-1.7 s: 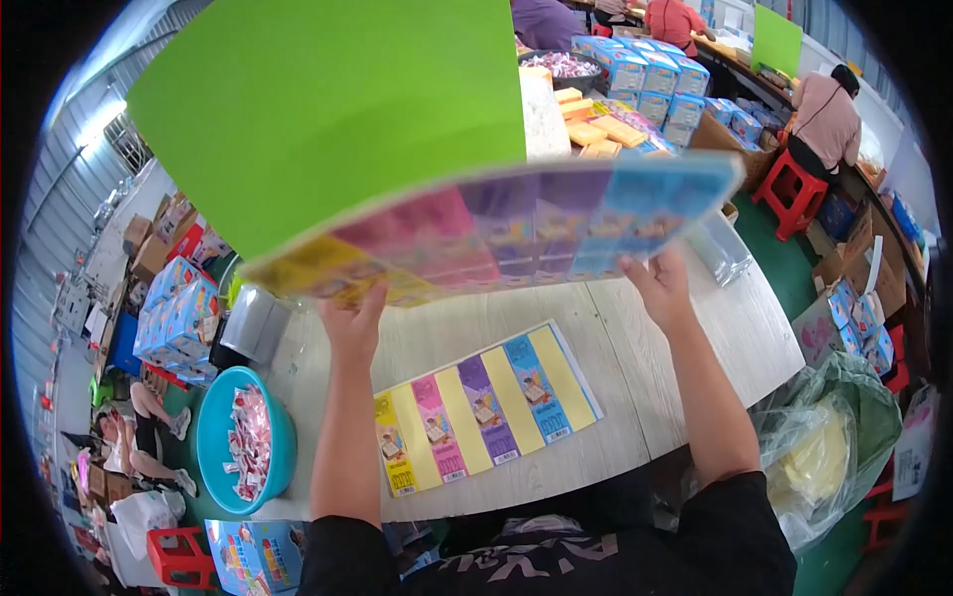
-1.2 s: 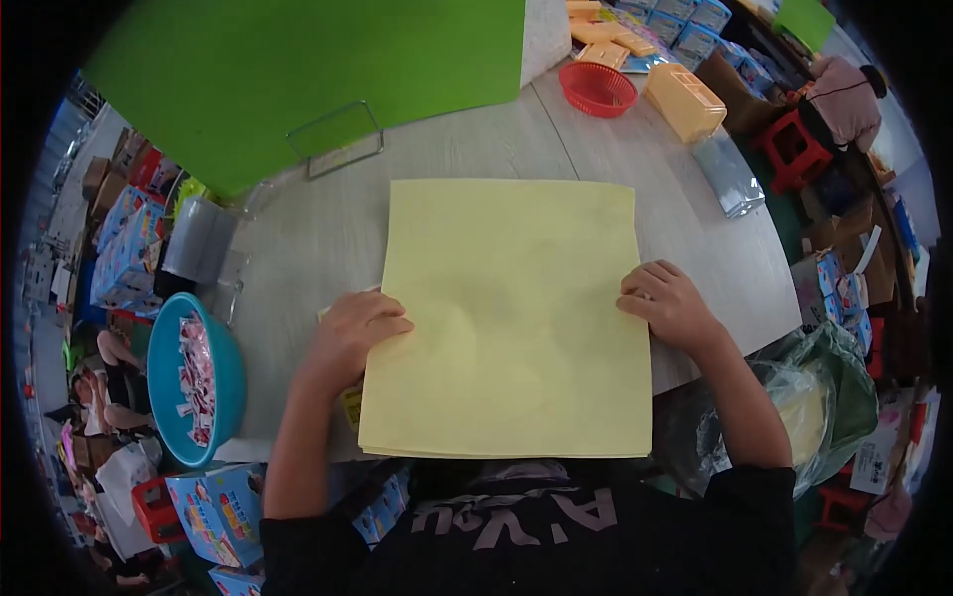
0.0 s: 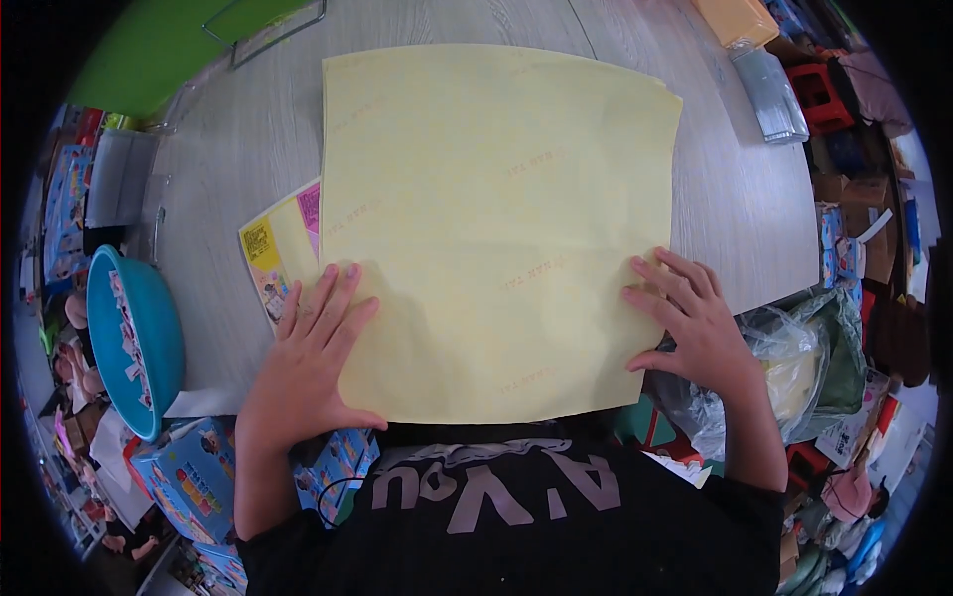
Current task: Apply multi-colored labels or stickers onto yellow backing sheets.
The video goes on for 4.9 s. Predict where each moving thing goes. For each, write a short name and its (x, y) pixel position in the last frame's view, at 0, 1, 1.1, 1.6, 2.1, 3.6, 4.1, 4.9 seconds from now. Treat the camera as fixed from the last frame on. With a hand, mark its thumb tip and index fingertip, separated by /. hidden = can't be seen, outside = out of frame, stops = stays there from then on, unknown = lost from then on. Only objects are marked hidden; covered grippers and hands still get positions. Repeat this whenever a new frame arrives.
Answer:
multi-colored label sheet with yellow back: (496, 243) (501, 272) (506, 270) (505, 248) (513, 181) (504, 184) (514, 190) (504, 187)
left hand: (387, 420)/(366, 302) (325, 306)/(331, 274) (324, 295)/(328, 274) (346, 281)/(352, 259) (356, 251)/(334, 239) (441, 354)/(450, 283) (449, 367)/(455, 290) (392, 340)/(377, 269)
right hand: (630, 369)/(630, 293) (732, 316)/(694, 280) (740, 308)/(708, 268) (674, 294)/(672, 264) (662, 211)/(663, 192) (517, 347)/(486, 279) (518, 355)/(490, 287) (623, 349)/(644, 270)

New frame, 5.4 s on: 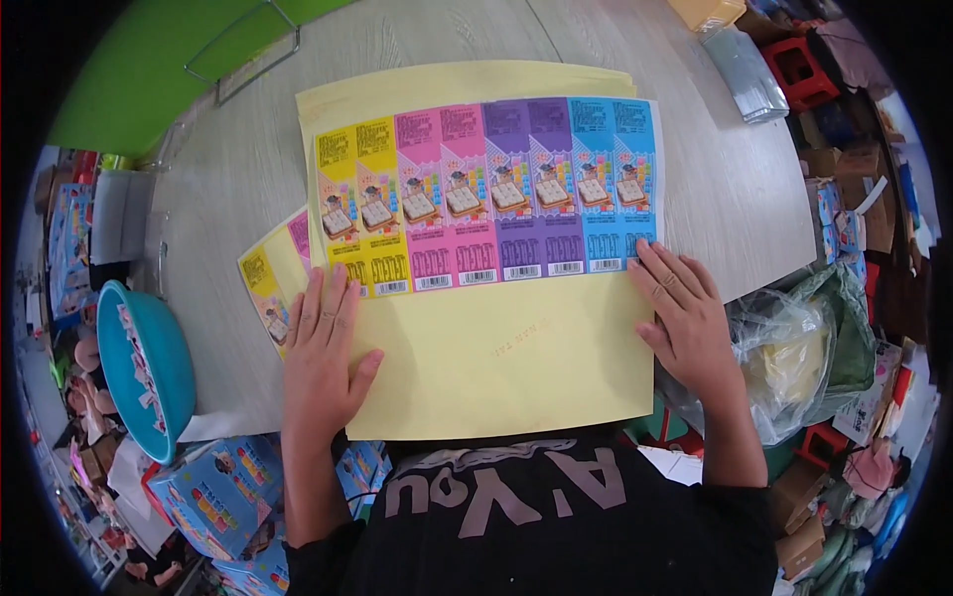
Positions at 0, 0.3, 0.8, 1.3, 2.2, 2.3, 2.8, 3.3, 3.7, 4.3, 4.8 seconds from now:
multi-colored label sheet with yellow back: (488, 191) (480, 197) (481, 196) (487, 193) (486, 189) (489, 183) (467, 202) (470, 192) (468, 218) (477, 222) (466, 230)
left hand: (376, 349)/(351, 285) (376, 324)/(363, 281) (435, 230)/(419, 146) (453, 255)/(408, 132) (454, 207)/(420, 113) (445, 179)/(410, 106) (393, 278)/(395, 266) (401, 235)/(386, 231) (391, 312)/(388, 281) (428, 190)/(399, 149) (415, 175)/(380, 169)
right hand: (631, 326)/(635, 263) (605, 206)/(597, 160) (550, 179)/(558, 106) (550, 187)/(559, 102) (530, 150)/(547, 96) (534, 135)/(552, 87) (588, 256)/(577, 239) (550, 191)/(564, 190) (586, 293)/(590, 252) (501, 165)/(503, 122) (504, 159)/(512, 138)

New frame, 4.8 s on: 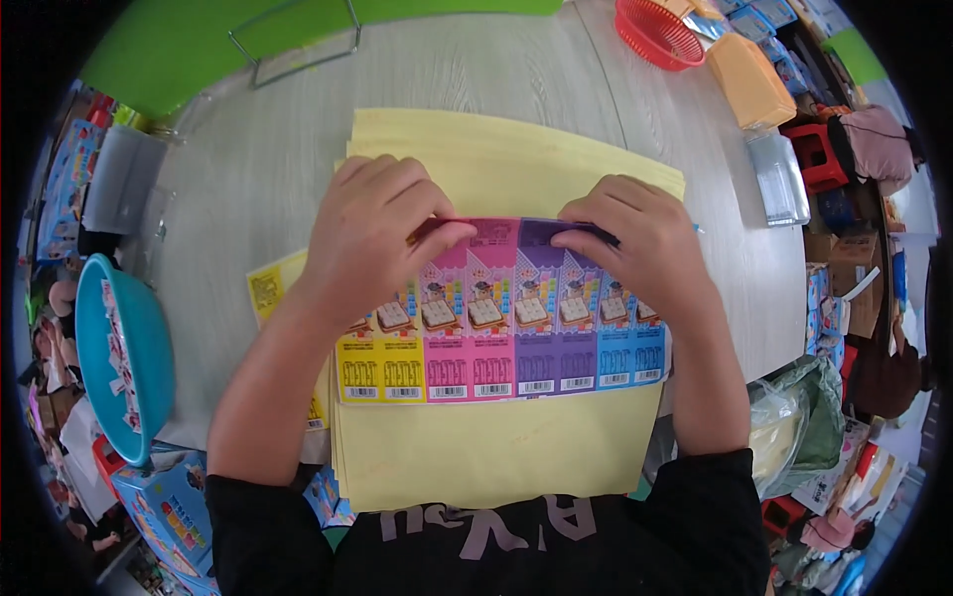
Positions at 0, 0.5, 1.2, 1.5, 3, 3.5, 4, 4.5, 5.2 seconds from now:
multi-colored label sheet with yellow back: (509, 305) (504, 314) (494, 317) (493, 318) (502, 302) (508, 324) (507, 317) (524, 323) (543, 281)
left hand: (466, 234)/(431, 219) (471, 222)/(411, 216) (458, 218)/(402, 212) (460, 218)/(403, 214) (470, 204)/(418, 202) (474, 229)/(437, 223) (431, 243)/(435, 233) (404, 258)/(398, 242) (461, 277)/(440, 258)
right hand: (560, 238)/(574, 219) (562, 231)/(569, 223) (566, 247)/(585, 240) (595, 255)/(610, 249) (616, 226)/(620, 227) (607, 246)/(605, 248) (565, 240)/(563, 236) (616, 270)/(620, 250) (635, 281)/(652, 262)

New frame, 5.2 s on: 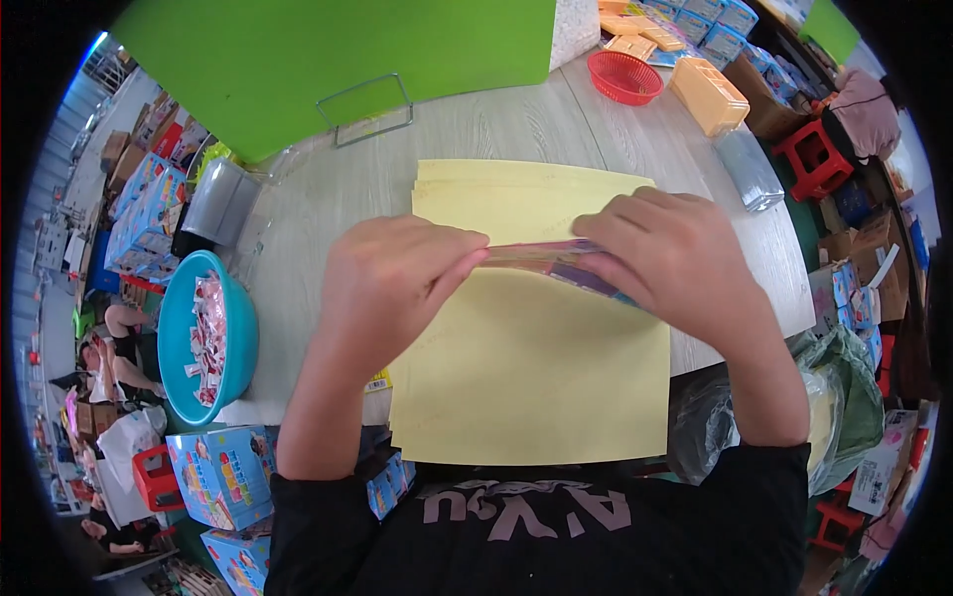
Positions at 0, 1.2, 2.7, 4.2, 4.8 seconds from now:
multi-colored label sheet with yellow back: (529, 259) (531, 248) (543, 252) (558, 243) (558, 243)
multi-colored label sheet with yellow back: hidden hidden hidden (393, 291) (358, 289)
left hand: (478, 258)/(467, 250) (465, 381)/(460, 332) (437, 374)/(437, 326) (346, 390)/(345, 358) (318, 347)/(299, 343)
right hand: (595, 256)/(603, 240) (550, 343)/(531, 308) (637, 349)/(652, 286) (429, 407)/(426, 364) (429, 383)/(426, 364)

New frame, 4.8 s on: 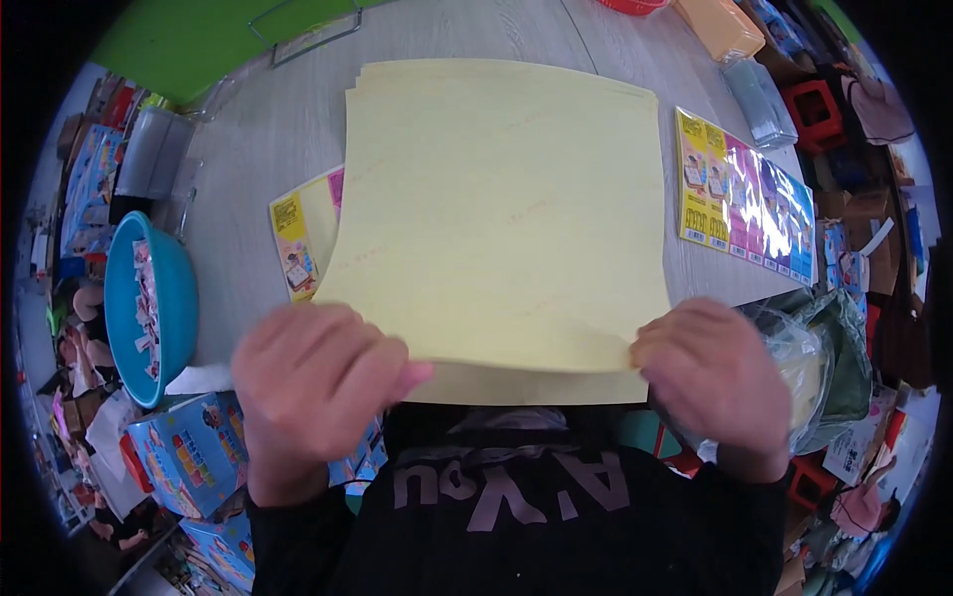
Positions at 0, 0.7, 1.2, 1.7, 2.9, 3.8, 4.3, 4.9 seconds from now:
multi-colored label sheet with yellow back: (503, 231) (517, 158) (511, 163) (512, 167) (514, 166) (507, 169) (505, 159) (505, 159)
left hand: (434, 364)/(379, 359) (454, 70)/(424, 81) (443, 137)/(431, 103) (508, 286)/(506, 190) (503, 329)/(517, 222) (493, 332)/(504, 224) (495, 316)/(516, 222) (489, 336)/(503, 238)
right hand: (642, 390)/(638, 362) (605, 90)/(607, 89) (587, 99)/(592, 89) (592, 104)/(596, 92) (528, 337)/(524, 250) (609, 313)/(628, 249) (623, 305)/(644, 242) (618, 302)/(640, 242)

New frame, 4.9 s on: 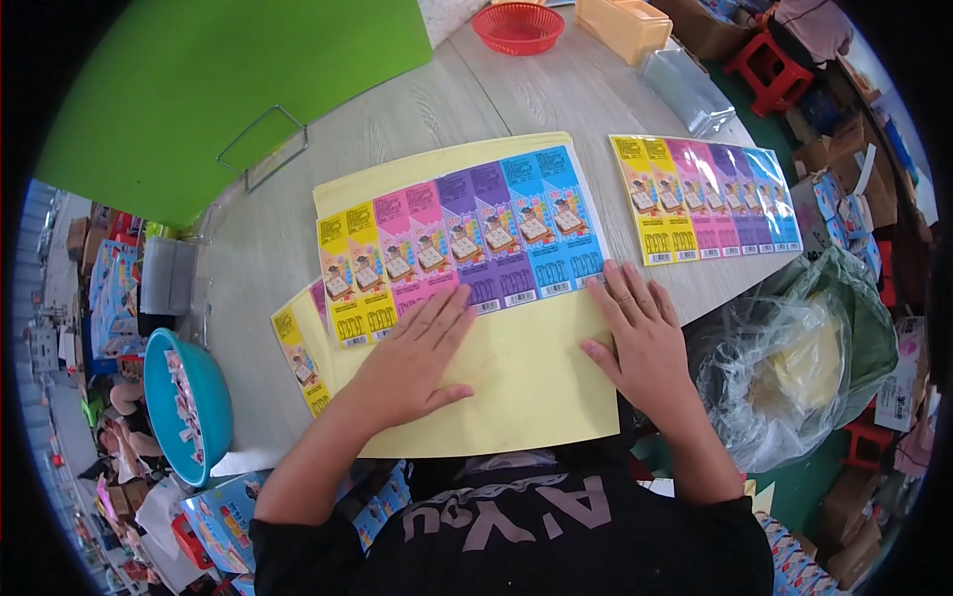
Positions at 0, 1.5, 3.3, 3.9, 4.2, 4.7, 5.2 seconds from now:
multi-colored label sheet with yellow back: (453, 241) (458, 251) (401, 303) (444, 337) (447, 348) (485, 322) (511, 329)
left hand: (474, 396)/(468, 309) (407, 333)/(410, 310) (374, 300)/(356, 295) (375, 319)/(348, 300) (350, 309)/(354, 296) (375, 290)/(319, 282) (378, 301)/(311, 286)
right hand: (588, 340)/(595, 279) (537, 319)/(527, 263) (470, 277)/(458, 262) (530, 299)/(540, 291) (548, 316)/(550, 296) (601, 301)/(597, 278) (651, 305)/(653, 283)

